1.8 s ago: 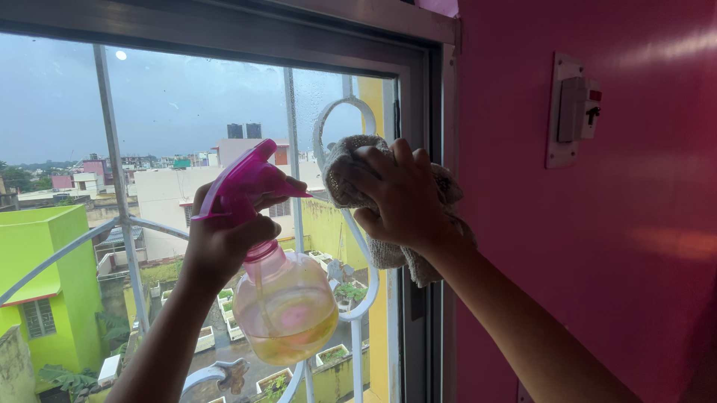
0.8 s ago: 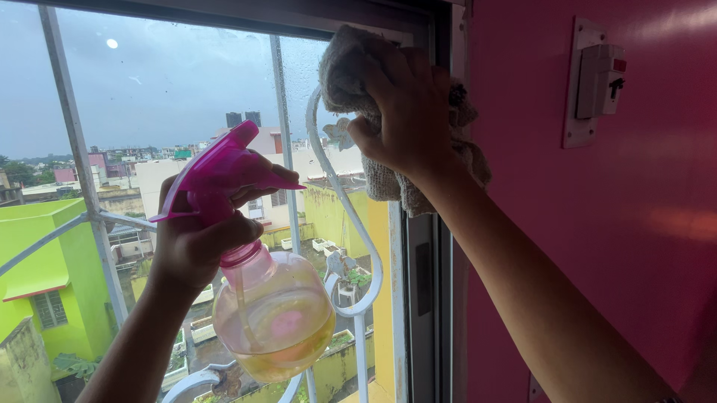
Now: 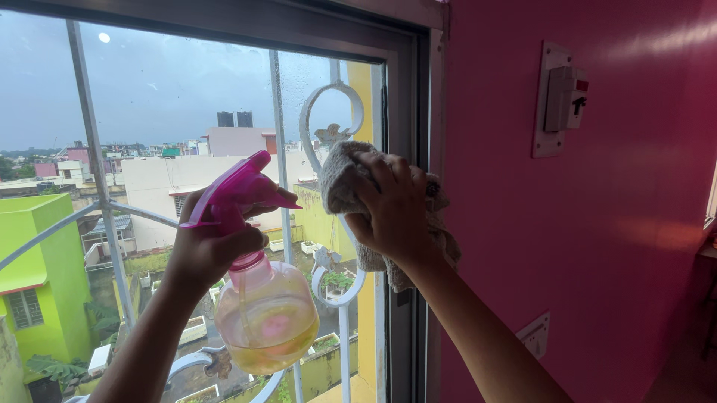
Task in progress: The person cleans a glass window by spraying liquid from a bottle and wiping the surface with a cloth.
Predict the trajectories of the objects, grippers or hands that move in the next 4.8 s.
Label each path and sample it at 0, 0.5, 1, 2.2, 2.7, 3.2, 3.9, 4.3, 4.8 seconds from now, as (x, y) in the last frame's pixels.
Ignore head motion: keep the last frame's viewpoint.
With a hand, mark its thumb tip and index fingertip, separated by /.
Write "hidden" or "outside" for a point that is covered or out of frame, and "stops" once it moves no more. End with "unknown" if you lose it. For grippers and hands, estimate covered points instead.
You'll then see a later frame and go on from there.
pink spray bottle: (253, 274) (250, 276) (253, 274) (274, 284) (261, 282) (258, 266) (257, 292) (262, 291) (268, 285)
grey knitted cloth: (383, 210) (385, 130) (386, 158) (390, 119) (387, 171) (381, 215) (379, 120) (379, 168) (382, 229)
left hand: (257, 239)/(269, 156) (250, 245)/(269, 168) (252, 246)/(270, 166) (275, 254)/(294, 179) (259, 251)/(281, 169) (261, 235)/(274, 155) (258, 263)/(279, 204) (261, 263)/(272, 185) (269, 256)/(268, 177)
right hand: (349, 208)/(348, 171) (360, 111)/(366, 72) (358, 145)/(360, 98) (354, 103)/(348, 51) (347, 165)/(341, 135) (341, 212)/(336, 190) (342, 95)/(336, 57) (340, 162)/(330, 124) (345, 234)/(331, 212)

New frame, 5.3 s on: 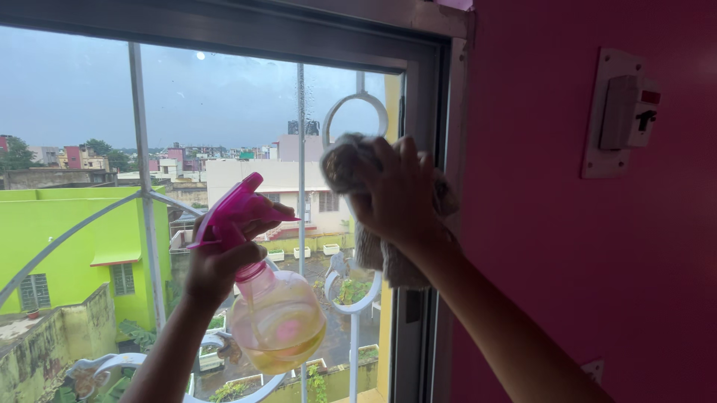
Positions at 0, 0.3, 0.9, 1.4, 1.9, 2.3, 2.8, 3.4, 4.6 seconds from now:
pink spray bottle: (260, 280) (296, 286) (297, 295) (282, 282) (263, 294) (253, 304) (252, 304) (254, 320) (251, 343)
grey knitted cloth: (388, 204) (414, 143) (405, 174) (391, 225) (386, 195) (396, 156) (391, 203) (391, 259) (389, 261)
left hand: (260, 250)/(263, 174) (293, 261)/(304, 183) (298, 267)/(317, 198) (281, 254)/(292, 194) (260, 268)/(269, 198) (249, 280)/(268, 204) (249, 277)/(263, 203) (255, 294)/(271, 242) (252, 317)/(272, 261)
right hand: (353, 191)/(346, 153) (378, 124)/(366, 77) (370, 166)/(358, 137) (351, 219)/(337, 202) (361, 177)/(357, 143) (367, 136)/(362, 91) (364, 181)/(365, 136) (362, 240)/(365, 196) (354, 253)/(337, 224)

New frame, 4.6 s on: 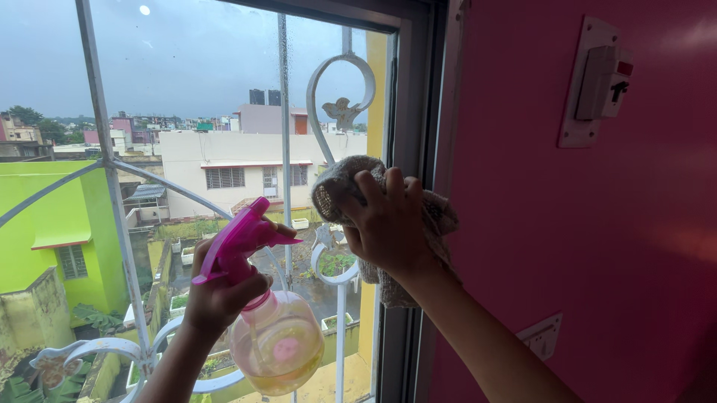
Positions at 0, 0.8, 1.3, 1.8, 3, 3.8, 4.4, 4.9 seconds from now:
pink spray bottle: (261, 307) (263, 295) (265, 296) (269, 297) (268, 301) (270, 311) (271, 312) (273, 319)
grey knitted cloth: (383, 224) (381, 186) (369, 210) (370, 252) (381, 236) (387, 293) (380, 265) (382, 307)
left hand: (259, 283)/(274, 230) (260, 275)/(266, 205) (260, 275)/(271, 219) (266, 273)/(276, 230) (263, 280)/(273, 234) (263, 292)/(274, 234) (266, 296)/(269, 233) (268, 300)/(275, 244)
right hand: (350, 219)/(333, 192) (353, 170)/(347, 142) (340, 207)/(318, 185) (342, 250)/(316, 227) (355, 217)/(362, 175) (368, 267)/(366, 234) (357, 251)/(362, 212) (356, 291)/(362, 258)

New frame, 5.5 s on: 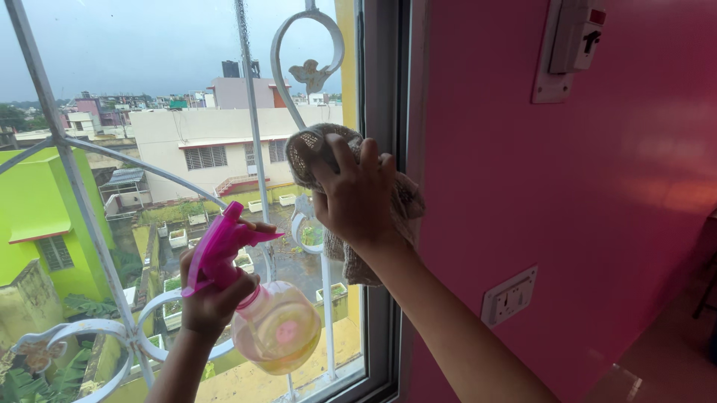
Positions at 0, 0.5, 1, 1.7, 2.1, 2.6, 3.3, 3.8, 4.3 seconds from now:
grey knitted cloth: (354, 198) (352, 224) (355, 252) (354, 200) (351, 232) (364, 257) (367, 230) (370, 271) (373, 236)
right hand: (323, 187)/(311, 156) (317, 218)/(308, 201) (328, 250)/(306, 230) (324, 198)/(296, 167) (323, 220)/(288, 201) (337, 245)/(313, 225) (338, 214)/(338, 165) (344, 251)/(343, 213) (353, 213)/(351, 176)

